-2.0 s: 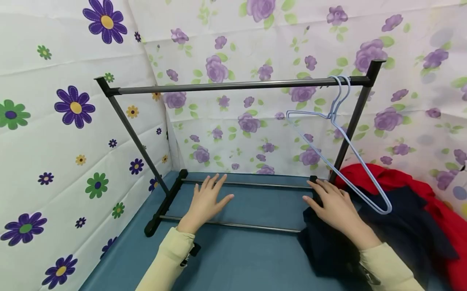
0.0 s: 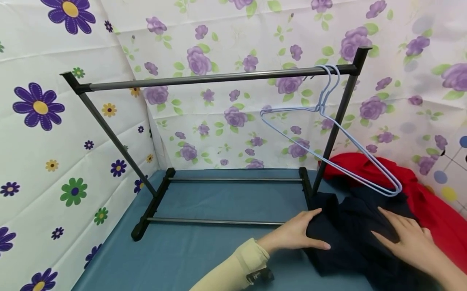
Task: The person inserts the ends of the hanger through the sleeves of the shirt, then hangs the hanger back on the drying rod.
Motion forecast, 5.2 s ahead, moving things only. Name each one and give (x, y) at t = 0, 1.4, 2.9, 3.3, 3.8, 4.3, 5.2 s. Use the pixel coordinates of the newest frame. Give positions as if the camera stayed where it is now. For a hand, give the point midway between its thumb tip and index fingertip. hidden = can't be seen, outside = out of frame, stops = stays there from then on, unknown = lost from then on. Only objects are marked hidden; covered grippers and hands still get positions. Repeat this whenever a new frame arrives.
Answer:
navy blue shirt: (361, 233) (353, 234) (300, 224) (285, 219) (284, 224) stops
left hand: (320, 223) (328, 221) (271, 200) (257, 191) (250, 202) (254, 212) (235, 205)
right hand: (367, 217) (351, 215) (280, 201) (266, 194) (259, 203) (265, 209) (289, 197)

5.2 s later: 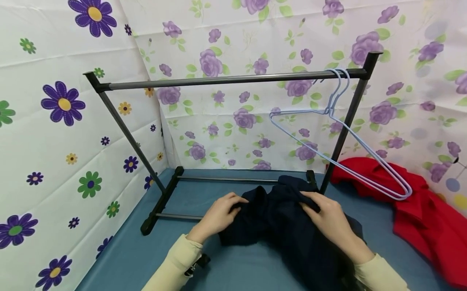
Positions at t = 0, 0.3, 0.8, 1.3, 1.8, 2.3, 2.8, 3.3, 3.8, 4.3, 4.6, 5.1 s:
navy blue shirt: (292, 226) (292, 223) (293, 223) (292, 224) (292, 224) (293, 222) (290, 222) (290, 218) (287, 215) (284, 206) (276, 207) (277, 226)
left hand: (242, 204) (228, 194) (230, 196) (251, 212) (266, 224) (267, 222) (263, 221) (253, 207) (233, 185) (199, 158) (195, 153) (230, 169)
right hand: (296, 198) (307, 188) (313, 189) (314, 224) (311, 240) (307, 236) (310, 234) (318, 213) (335, 188) (355, 162) (341, 161) (305, 178)

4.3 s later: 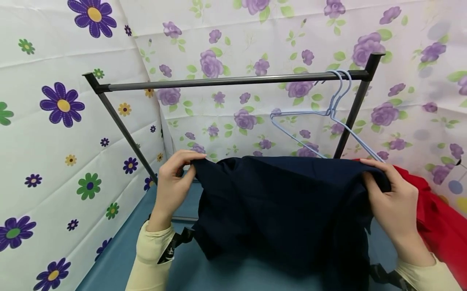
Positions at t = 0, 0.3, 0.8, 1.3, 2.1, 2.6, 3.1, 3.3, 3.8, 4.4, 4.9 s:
navy blue shirt: (285, 209) (276, 210) (278, 229) (277, 235) (274, 234) (276, 230) (277, 231) (277, 230) (277, 229) (272, 234) (273, 226)
left hand: (199, 160) (195, 155) (230, 170) (246, 190) (238, 207) (236, 216) (240, 221) (240, 220) (236, 213) (237, 199) (241, 180)
right hand: (357, 164) (342, 163) (306, 180) (307, 191) (275, 230) (250, 256) (245, 258) (245, 257) (251, 246) (281, 200) (298, 169)

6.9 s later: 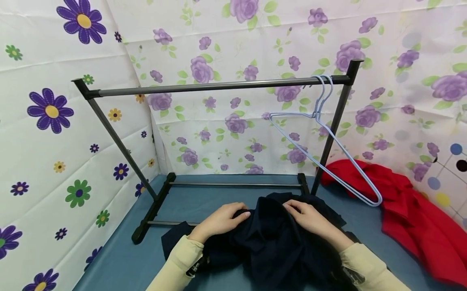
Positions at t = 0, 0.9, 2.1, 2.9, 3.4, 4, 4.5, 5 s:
navy blue shirt: (269, 238) (269, 241) (264, 229) (255, 205) (258, 226) (265, 239) stops
left hand: (248, 212) (243, 218) (227, 195) (200, 168) (220, 190) (239, 217) (234, 196) (251, 194)
right hand: (280, 205) (292, 237) (301, 194) (294, 166) (294, 186) (289, 206) (283, 202) (281, 215)

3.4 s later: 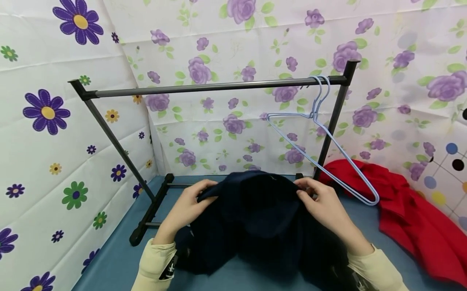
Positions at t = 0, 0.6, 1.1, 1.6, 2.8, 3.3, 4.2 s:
navy blue shirt: (257, 226) (263, 239) (262, 238) (263, 240) (263, 237) stops
left hand: (218, 191) (237, 217) (232, 196) (249, 194) (234, 194) (227, 196) (232, 197)
right hand: (292, 186) (287, 206) (282, 202) (279, 215) (289, 203) (295, 202) (292, 200)

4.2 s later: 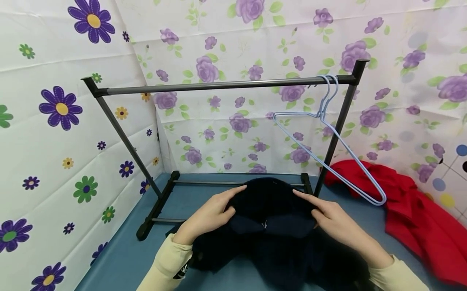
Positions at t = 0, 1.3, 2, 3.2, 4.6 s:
left hand: (238, 195) (243, 185) stops
right hand: (298, 199) (289, 191) (303, 181) (339, 146) (342, 146)

